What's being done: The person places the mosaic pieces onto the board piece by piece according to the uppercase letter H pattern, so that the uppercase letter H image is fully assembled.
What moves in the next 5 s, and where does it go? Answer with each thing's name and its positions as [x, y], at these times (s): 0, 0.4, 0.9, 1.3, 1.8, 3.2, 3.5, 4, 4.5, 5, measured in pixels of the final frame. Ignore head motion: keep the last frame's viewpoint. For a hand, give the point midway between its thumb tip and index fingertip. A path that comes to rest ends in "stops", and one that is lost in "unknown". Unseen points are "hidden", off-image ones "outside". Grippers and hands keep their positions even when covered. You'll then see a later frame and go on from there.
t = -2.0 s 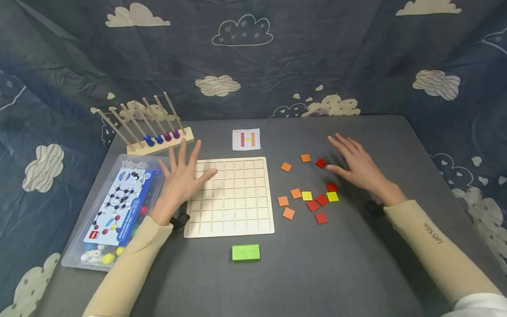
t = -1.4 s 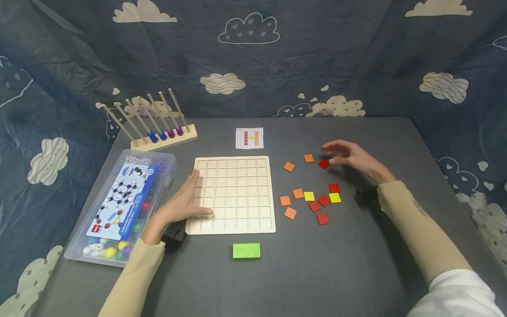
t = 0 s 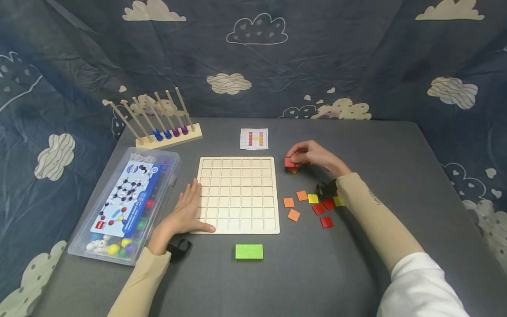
red square tile: [290, 162] [233, 169] [226, 172] stops
red square tile: [338, 191] [338, 191] [338, 191] [338, 191] [338, 191] [237, 175] [225, 180] stops
right hand: [295, 158] [242, 165] [236, 168] [287, 164] [345, 183] [246, 172] [235, 177] [240, 174] [308, 171] [334, 201]

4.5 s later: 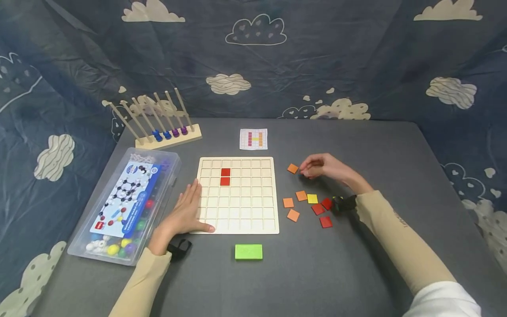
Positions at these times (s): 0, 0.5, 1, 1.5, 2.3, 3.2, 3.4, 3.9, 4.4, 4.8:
red square tile: [327, 203] [327, 203] [321, 198] [256, 186] [224, 191] stops
red square tile: [318, 209] [318, 209] [318, 209] [318, 209] [318, 209] [318, 209] [316, 209] [317, 207] [252, 197] [223, 202]
right hand: [308, 171] [334, 201] [326, 194] [263, 183] [234, 187] [323, 199] [325, 207] [324, 204] [261, 193] [234, 197]

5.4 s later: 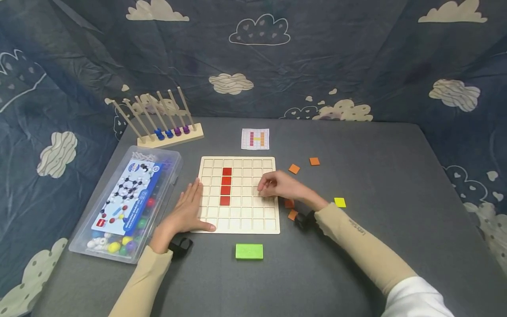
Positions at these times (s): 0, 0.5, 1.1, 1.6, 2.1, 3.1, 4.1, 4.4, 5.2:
red square tile: [327, 222] [327, 222] [326, 223] [284, 209] [225, 212] stops
yellow square tile: [313, 199] [313, 199] [313, 199] [313, 199] [313, 199] [313, 199] [306, 194] [268, 189] [237, 191]
right hand: [267, 193] [325, 195] [333, 222] [291, 206] [233, 208] [308, 186] [312, 191] [275, 186] [251, 185]

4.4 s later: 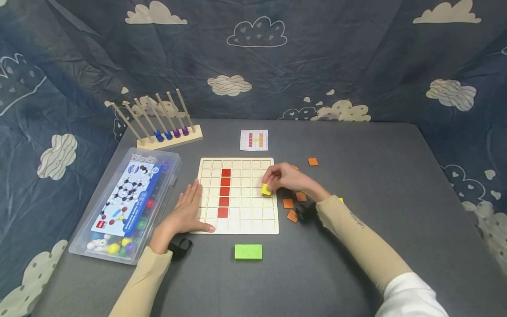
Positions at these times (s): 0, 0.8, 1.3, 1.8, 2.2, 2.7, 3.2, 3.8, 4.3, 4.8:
yellow square tile: [266, 189] [235, 191] stops
yellow square tile: [341, 200] [341, 200] [341, 200] [341, 200] [341, 200] [333, 199] [264, 188] [246, 191] stops
right hand: [273, 186] [249, 186] [244, 189] [290, 181] [339, 193] [339, 196] [272, 184] [254, 187] [293, 163] [319, 158]

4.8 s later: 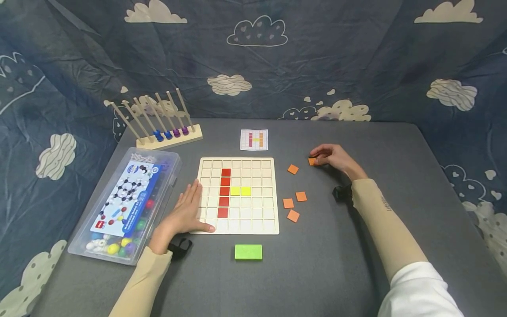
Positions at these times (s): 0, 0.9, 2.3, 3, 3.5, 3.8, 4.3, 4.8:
orange square tile: [312, 161] [285, 166] [256, 172] stops
orange square tile: [293, 169] [293, 169] [293, 169] [284, 171] [256, 181] stops
right hand: [320, 158] [293, 161] [299, 164] [290, 169] [264, 178] [265, 177] [301, 176] [309, 193]

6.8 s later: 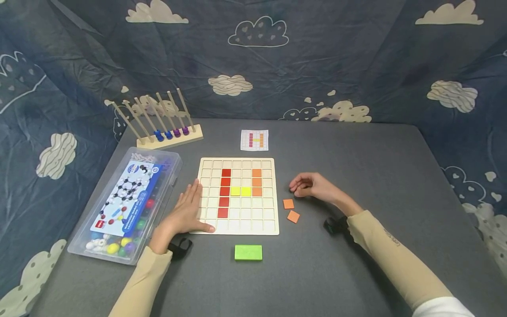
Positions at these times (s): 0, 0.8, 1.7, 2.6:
orange square tile: [288, 204] [276, 201] [257, 202] [257, 202]
right hand: [299, 190] [284, 196] [287, 196] [301, 213]

